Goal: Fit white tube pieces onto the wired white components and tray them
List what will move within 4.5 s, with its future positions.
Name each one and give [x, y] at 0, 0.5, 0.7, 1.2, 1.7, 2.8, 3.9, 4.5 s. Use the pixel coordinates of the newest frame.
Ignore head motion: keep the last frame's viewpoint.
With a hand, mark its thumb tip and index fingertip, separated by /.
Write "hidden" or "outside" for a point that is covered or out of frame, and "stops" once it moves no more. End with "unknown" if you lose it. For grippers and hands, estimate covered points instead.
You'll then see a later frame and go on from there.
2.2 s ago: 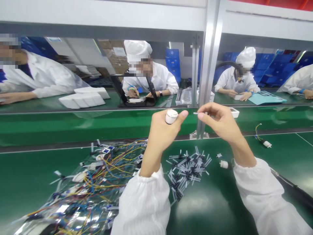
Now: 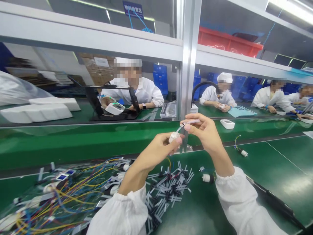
white and black wired component: [175, 138] [184, 138] [183, 137] [196, 137] [188, 165] [190, 163] [192, 140] [190, 145]
white tube piece with black joint: [186, 123] [189, 123] [190, 121] [196, 123] [195, 158] [197, 156] [190, 123] [187, 124]
left hand: [186, 136]/[182, 142] [189, 136]/[186, 133] [189, 135]/[184, 131] [181, 133]/[179, 127] [173, 128]/[172, 121] [162, 121]/[158, 122] [170, 121]/[165, 125] [169, 120]/[166, 123]
right hand: [183, 126]/[186, 118] [188, 117]/[192, 117] [186, 118]/[192, 116] [196, 113]/[195, 115] [188, 119]/[190, 123] [196, 161]/[190, 162] [187, 117]/[186, 114] [182, 123]/[183, 125]

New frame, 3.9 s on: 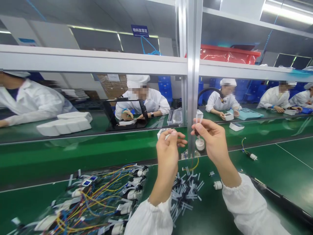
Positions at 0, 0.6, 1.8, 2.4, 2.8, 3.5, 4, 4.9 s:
white and black wired component: [200, 144] [199, 149] [190, 149] [201, 151] [200, 153] [201, 154] stops
white tube piece with black joint: [198, 129] [195, 130] [190, 133] [197, 130] [198, 132] [198, 133] [200, 133] [201, 132]
left hand: [179, 128]/[175, 132] [180, 128]/[177, 130] [175, 129]/[171, 130] [189, 135]/[185, 133] [184, 135]/[185, 131] [185, 136]/[186, 134] [187, 136]/[188, 134] [188, 137]/[189, 135]
right hand: [195, 124]/[194, 121] [191, 130]/[191, 131] [188, 133]/[191, 132] [190, 134]/[197, 126] [189, 132]/[191, 133] [188, 134]/[191, 136] [191, 133]/[193, 136] [192, 132]/[195, 136]

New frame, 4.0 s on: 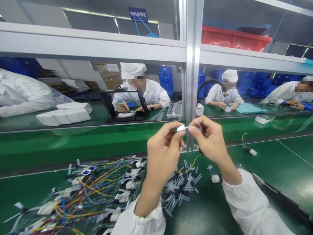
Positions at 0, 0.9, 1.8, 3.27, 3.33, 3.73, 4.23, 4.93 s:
white and black wired component: [201, 149] [200, 149] [201, 150] [195, 147] [195, 147] [195, 144] [207, 142] outside
white tube piece with black joint: [199, 127] [200, 126] [202, 129] [197, 129] [197, 128] [196, 129] [205, 126] outside
left hand: [184, 130]/[185, 128] [186, 131]/[186, 129] [183, 134]/[187, 132] [181, 132]/[185, 130] [181, 132]/[185, 131] [180, 132]/[187, 133] [198, 148]/[195, 130] unknown
right hand: [188, 126]/[191, 130] [190, 126]/[192, 130] [191, 129]/[191, 133] [189, 128]/[190, 132] [189, 128]/[189, 132] [192, 129]/[188, 133] [198, 125]/[200, 128] outside

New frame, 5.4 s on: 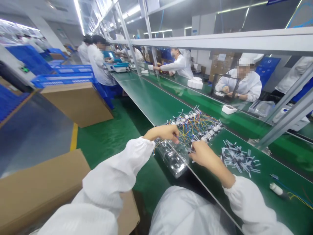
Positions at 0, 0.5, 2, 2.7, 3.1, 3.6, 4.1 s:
white and black wired component: [192, 149] [185, 141] hidden hidden hidden hidden hidden
white and black wired component: [277, 190] [277, 190] [294, 186] [266, 118] [245, 96] [240, 91] [252, 92]
left hand: [178, 144]/[176, 144] [180, 132]/[182, 132] outside/[297, 187] [262, 116]/[271, 117] [247, 93]/[258, 96] [244, 88]/[252, 91] [267, 92]/[264, 94]
right hand: [192, 154]/[192, 152] [186, 150]/[186, 145] outside [283, 143]/[276, 145] [265, 152]/[262, 147] [246, 154]/[243, 155] [266, 132]/[264, 130]

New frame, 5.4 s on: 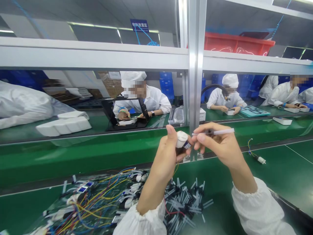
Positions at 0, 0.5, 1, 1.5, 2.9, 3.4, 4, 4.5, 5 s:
white and black wired component: [181, 140] [185, 145] [184, 146] [169, 140] [177, 136] [168, 137] [179, 141] [183, 143] [185, 144]
white tube piece with black joint: [212, 133] [211, 137] [211, 138] [202, 145] [201, 140] [210, 136] [206, 139] stops
left hand: [176, 121]/[192, 144] [186, 129]/[190, 150] [184, 126]/[195, 147] [158, 132]/[173, 130] [168, 119]/[187, 137] [163, 120]/[178, 131] [180, 122]/[187, 145] [183, 128]/[187, 150] [184, 129]/[187, 153]
right hand: [196, 136]/[195, 134] [189, 141]/[192, 141] [189, 135]/[193, 138] [184, 139]/[184, 139] [175, 151]/[192, 136] [196, 127]/[189, 116] [185, 137]/[189, 138] [187, 138]/[190, 142] [190, 137]/[189, 145]

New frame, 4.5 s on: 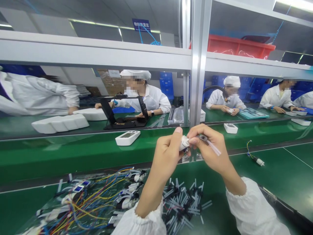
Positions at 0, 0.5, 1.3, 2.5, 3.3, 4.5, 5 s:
white and black wired component: [184, 143] [186, 144] [185, 140] [208, 150] [202, 151] [206, 153] [203, 155]
white tube piece with black joint: [206, 140] [206, 141] [203, 129] [206, 130] [200, 134] [201, 132] [200, 131]
left hand: [185, 127]/[188, 150] [185, 129]/[188, 153] [185, 127]/[189, 145] [188, 128]/[183, 127] [190, 131]/[184, 126] [194, 133]/[188, 130] [193, 133]/[186, 130]
right hand: [189, 138]/[191, 142] [192, 137]/[190, 145] [194, 134]/[197, 128] [205, 121]/[204, 120] [197, 125]/[195, 123] [194, 130]/[194, 134] [191, 132]/[192, 135]

